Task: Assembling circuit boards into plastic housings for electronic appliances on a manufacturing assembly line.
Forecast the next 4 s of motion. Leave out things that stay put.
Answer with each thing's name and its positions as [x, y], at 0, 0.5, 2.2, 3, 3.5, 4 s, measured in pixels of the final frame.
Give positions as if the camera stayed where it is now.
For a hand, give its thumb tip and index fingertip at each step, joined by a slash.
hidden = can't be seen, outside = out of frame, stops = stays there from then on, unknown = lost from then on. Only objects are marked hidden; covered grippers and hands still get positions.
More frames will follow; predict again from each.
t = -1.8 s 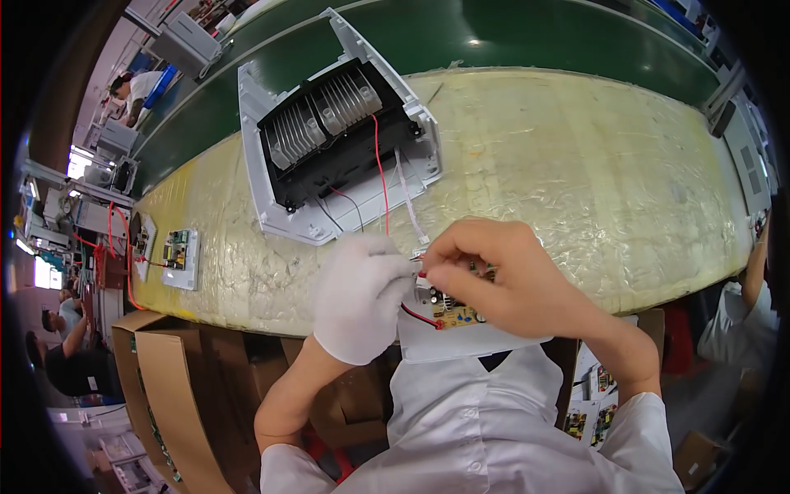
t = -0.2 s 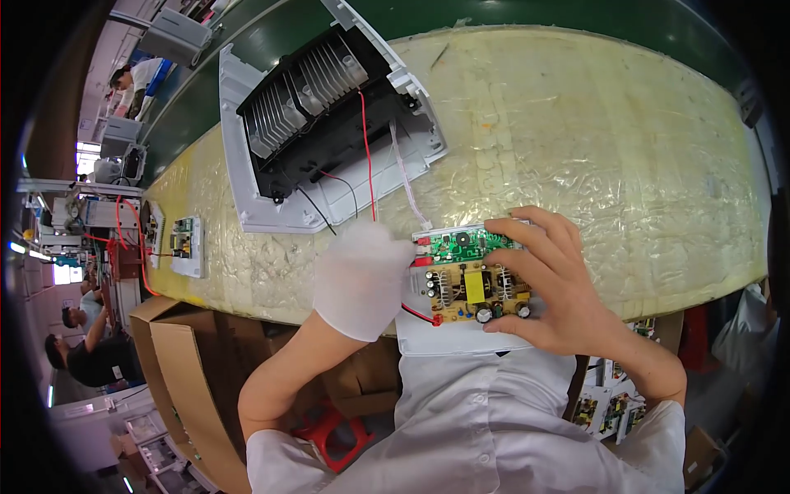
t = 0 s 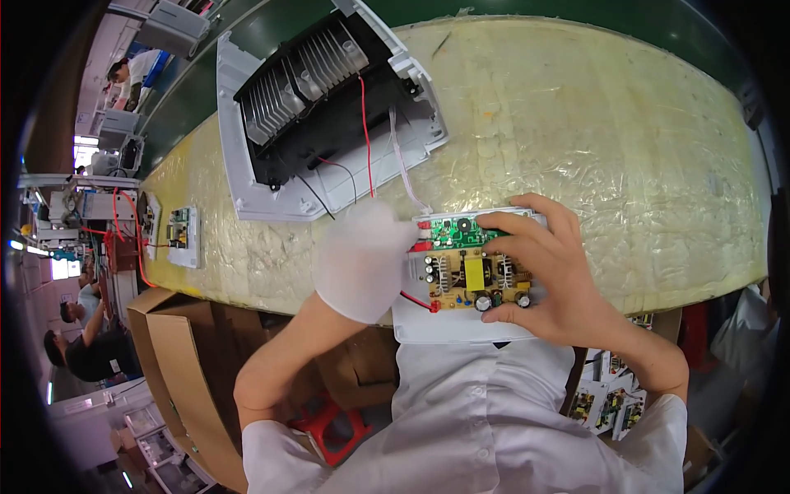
white panel with circuit boards: [469, 277] [467, 287] [410, 260] [412, 255] [415, 256] [408, 256]
white ribbon cable with connector: [402, 164] [402, 164] [416, 136] [417, 128] stops
left hand: [396, 247]/[398, 242] [457, 318]/[474, 275] [398, 218]/[393, 197] [408, 286]/[398, 242] [407, 290]/[405, 240] [407, 290]/[404, 240]
right hand: [489, 319]/[495, 253] [474, 221]/[443, 198] [446, 194]/[429, 181] [453, 182]/[452, 182] [458, 179]/[459, 181] [451, 180]/[451, 184]

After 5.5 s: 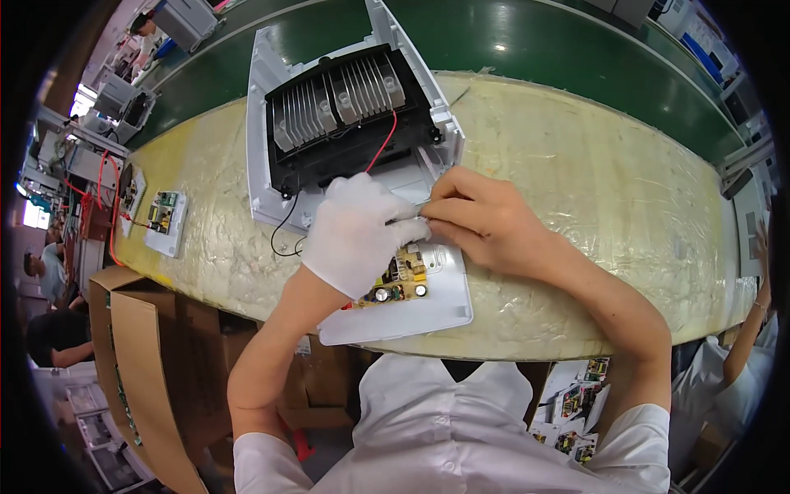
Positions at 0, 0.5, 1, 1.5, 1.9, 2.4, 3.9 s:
white panel with circuit boards: [397, 279] [392, 278] [391, 277] [396, 278] [389, 275] [386, 336] [769, 267]
white ribbon cable with connector: [430, 168] [434, 175] [434, 175] [434, 171] [427, 169] [426, 219] hidden
left hand: [413, 234]/[406, 226] [370, 281]/[366, 239] [379, 307]/[373, 255] [390, 309]/[381, 259] [380, 320]/[368, 274] [318, 374]/[332, 353] [347, 191]/[363, 159]
right hand: [436, 232]/[431, 219] [439, 232]/[438, 222] [442, 235]/[443, 227] [446, 234]/[443, 228] [439, 236]/[438, 229] [493, 263]/[489, 236] [715, 282]/[734, 271]

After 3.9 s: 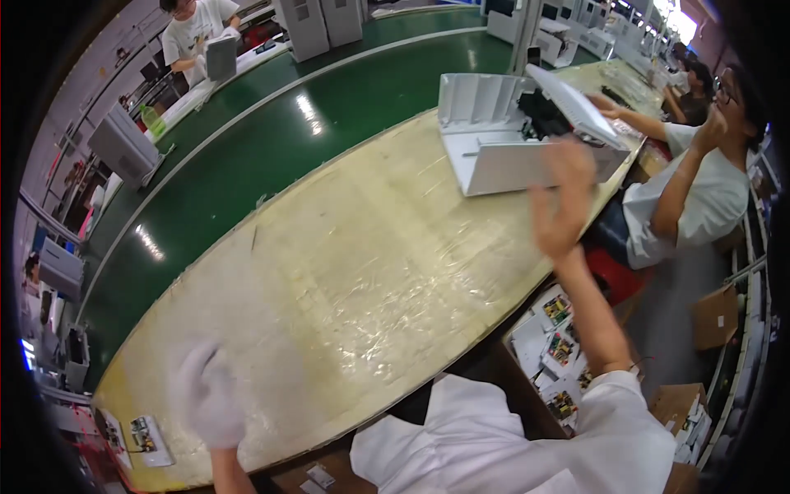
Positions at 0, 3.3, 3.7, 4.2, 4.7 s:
left hand: [221, 362]/[214, 338] [207, 338]/[203, 328] [240, 314]/[237, 308] [241, 324]/[229, 307] [362, 344]/[346, 300]
right hand: [534, 180]/[539, 154] outside [222, 312]/[222, 311] [301, 291]/[277, 271] [310, 361]/[279, 335]

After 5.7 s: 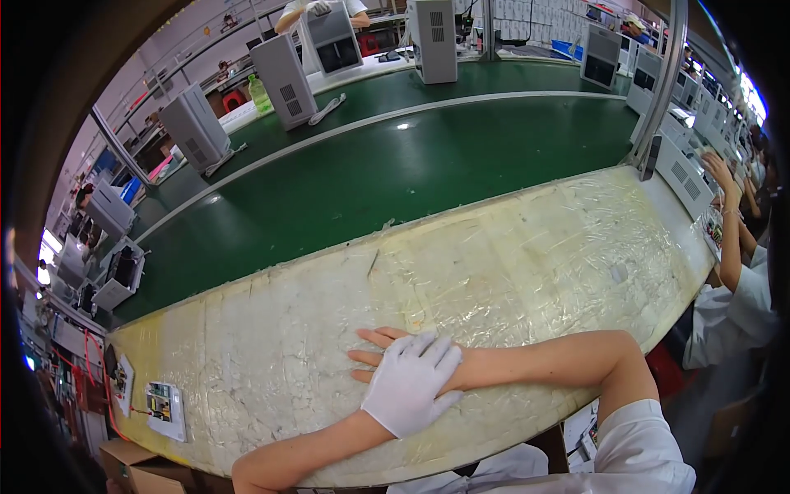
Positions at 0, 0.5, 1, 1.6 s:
right hand: [382, 383]/[356, 370] [390, 369]/[368, 350] [401, 357]/[378, 335] [393, 375]/[368, 361]

